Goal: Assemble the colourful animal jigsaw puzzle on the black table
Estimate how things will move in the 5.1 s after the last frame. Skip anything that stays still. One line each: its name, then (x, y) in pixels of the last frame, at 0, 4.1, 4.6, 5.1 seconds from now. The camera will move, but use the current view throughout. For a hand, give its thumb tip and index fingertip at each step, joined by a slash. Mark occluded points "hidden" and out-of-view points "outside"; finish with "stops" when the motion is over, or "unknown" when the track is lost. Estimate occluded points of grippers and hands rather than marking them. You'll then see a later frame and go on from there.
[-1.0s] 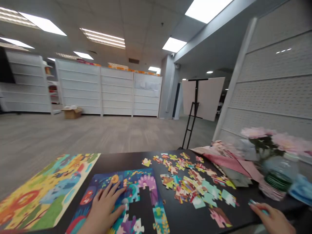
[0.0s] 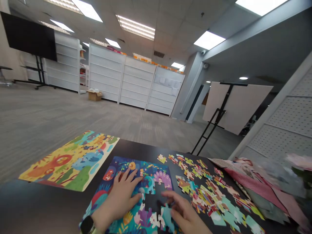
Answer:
teal jigsaw piece: (167, 216) hidden (153, 194) (153, 194)
turquoise jigsaw piece: hidden (190, 173) (161, 173) (163, 191)
right hand: (169, 209)/(163, 196) (193, 170)/(193, 168) (163, 168)/(160, 163) (163, 185)/(159, 183)

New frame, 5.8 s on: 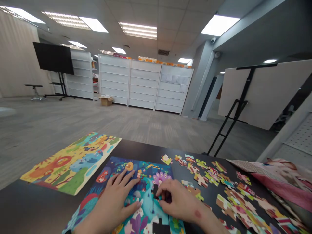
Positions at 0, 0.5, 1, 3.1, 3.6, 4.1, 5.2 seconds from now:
teal and white patterned jigsaw piece: hidden hidden hidden (191, 190) (191, 190) (182, 176) hidden
right hand: (165, 203)/(157, 199) (168, 189)/(164, 191) (172, 198)/(174, 197) (198, 173)/(200, 181) (200, 194)/(197, 183) (183, 175)/(177, 167) unknown

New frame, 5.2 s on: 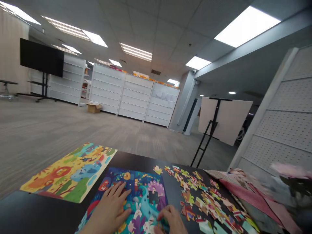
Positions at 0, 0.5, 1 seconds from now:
left hand: (132, 210)/(132, 192) (134, 212)/(138, 203) outside

